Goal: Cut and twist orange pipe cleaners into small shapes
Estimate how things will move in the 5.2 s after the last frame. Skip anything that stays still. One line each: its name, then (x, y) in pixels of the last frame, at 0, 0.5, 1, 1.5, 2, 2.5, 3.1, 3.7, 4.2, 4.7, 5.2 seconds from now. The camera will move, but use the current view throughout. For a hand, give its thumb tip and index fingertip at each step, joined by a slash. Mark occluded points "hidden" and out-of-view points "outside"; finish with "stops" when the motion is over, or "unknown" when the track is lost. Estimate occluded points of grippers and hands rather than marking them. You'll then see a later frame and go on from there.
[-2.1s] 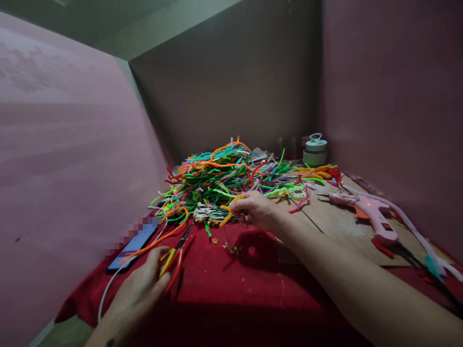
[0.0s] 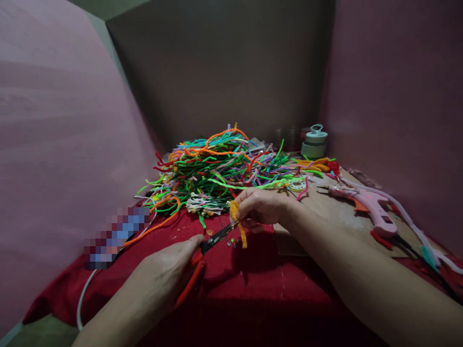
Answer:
short orange pipe cleaner: (237, 214) (233, 200) (234, 189) (232, 186) (231, 185) (230, 187) (233, 187) (234, 188) (235, 191) (232, 190) (237, 188)
red-handled scissors: (202, 253) (188, 239) (178, 228) (175, 228) (172, 228) stops
right hand: (241, 219)/(244, 215) (238, 208)/(237, 210) (239, 191)/(238, 191) (234, 194)/(233, 192) (233, 182)/(232, 187) (233, 187)/(233, 195) (230, 190)/(235, 191) (232, 190)/(232, 191) (232, 196)/(233, 197) (233, 188)/(235, 188) (231, 193)/(236, 192)

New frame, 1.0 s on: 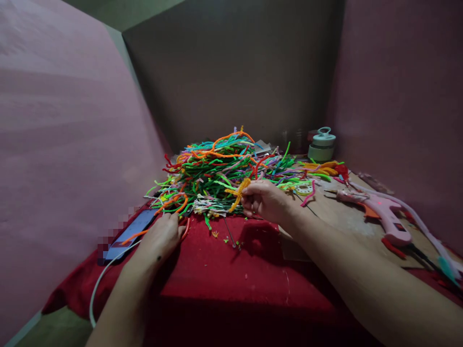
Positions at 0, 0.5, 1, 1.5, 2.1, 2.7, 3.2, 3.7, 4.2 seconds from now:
left hand: (185, 225)/(181, 226) (240, 199)/(239, 199) (237, 194)/(235, 199) (237, 196)/(233, 206) (238, 198)/(235, 196) (236, 198)/(238, 201) (236, 206)/(234, 211) (231, 199)/(238, 205) (233, 211)/(236, 215)
right hand: (245, 195)/(244, 194) (240, 197)/(238, 195) (238, 185)/(238, 190) (239, 190)/(238, 198) (235, 193)/(240, 194) (237, 193)/(238, 193) (237, 199)/(238, 200) (239, 191)/(240, 191) (237, 196)/(242, 195)

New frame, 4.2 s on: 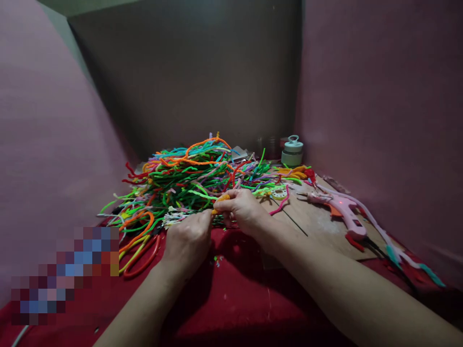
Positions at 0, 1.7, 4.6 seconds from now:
short orange pipe cleaner: (220, 201) (243, 170) (291, 157)
left hand: (210, 224)/(214, 228) (235, 183)/(232, 193) (291, 164)/(285, 165)
right hand: (214, 208)/(219, 206) (234, 168)/(223, 165) unknown

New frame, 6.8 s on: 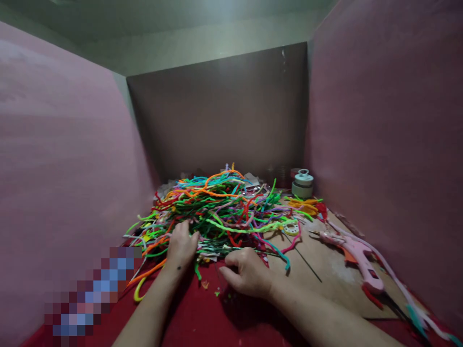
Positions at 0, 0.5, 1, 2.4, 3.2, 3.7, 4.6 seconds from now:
long orange pipe cleaner: hidden hidden hidden hidden (227, 212) (251, 188) (232, 251)
left hand: (195, 230)/(193, 221) (198, 238)/(201, 226) (168, 228)/(173, 225) (215, 218)/(218, 198) (221, 222)/(227, 219) (223, 223)/(229, 221) (235, 237)/(243, 216)
right hand: (224, 271)/(236, 278) (223, 272)/(237, 279) (223, 273)/(237, 281) (228, 226)/(222, 224) (238, 215)/(232, 208) (256, 185)/(260, 184) (253, 208)/(258, 205)

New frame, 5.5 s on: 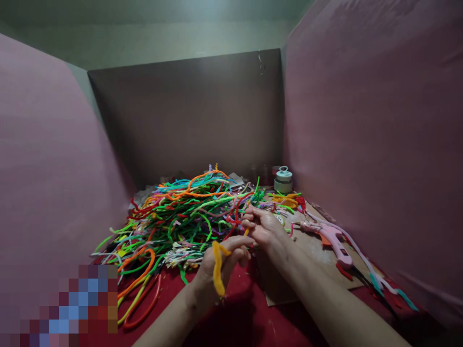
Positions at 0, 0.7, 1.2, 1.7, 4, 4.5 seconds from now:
long orange pipe cleaner: (230, 247) (212, 228) (225, 235) (226, 232) (245, 287) (245, 289)
left hand: (240, 250)/(253, 242) (170, 214)/(176, 208) (178, 211)/(186, 205) (185, 214)/(192, 210) (82, 331)/(83, 333) (70, 327)/(68, 334)
right hand: (247, 208)/(252, 207) (249, 204)/(259, 214) (275, 209)/(287, 226) (266, 205)/(277, 210) (253, 210)/(255, 209) (253, 210)/(254, 209)

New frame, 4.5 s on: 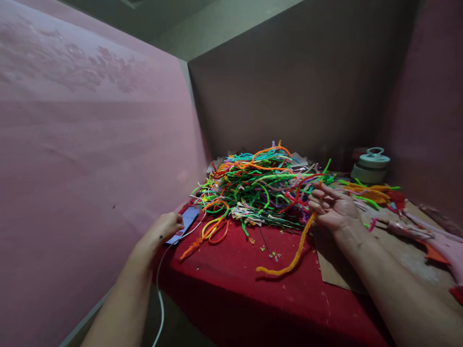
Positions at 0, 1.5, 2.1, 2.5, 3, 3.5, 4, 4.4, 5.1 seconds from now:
long orange pipe cleaner: (298, 254) (296, 250) (289, 254) (288, 256) (289, 258) (290, 263) (290, 261) (282, 236) (265, 203)
left hand: (184, 226)/(183, 230) (178, 211)/(177, 218) (196, 221)/(185, 212) (195, 223)/(186, 216) unknown
right hand: (319, 187)/(321, 186) (290, 214)/(288, 209) (285, 212)/(281, 210) (285, 208)/(282, 208) (285, 207)/(282, 207) (286, 206)/(283, 205) (301, 195)/(303, 192) (308, 189)/(311, 186) (318, 183)/(317, 181)

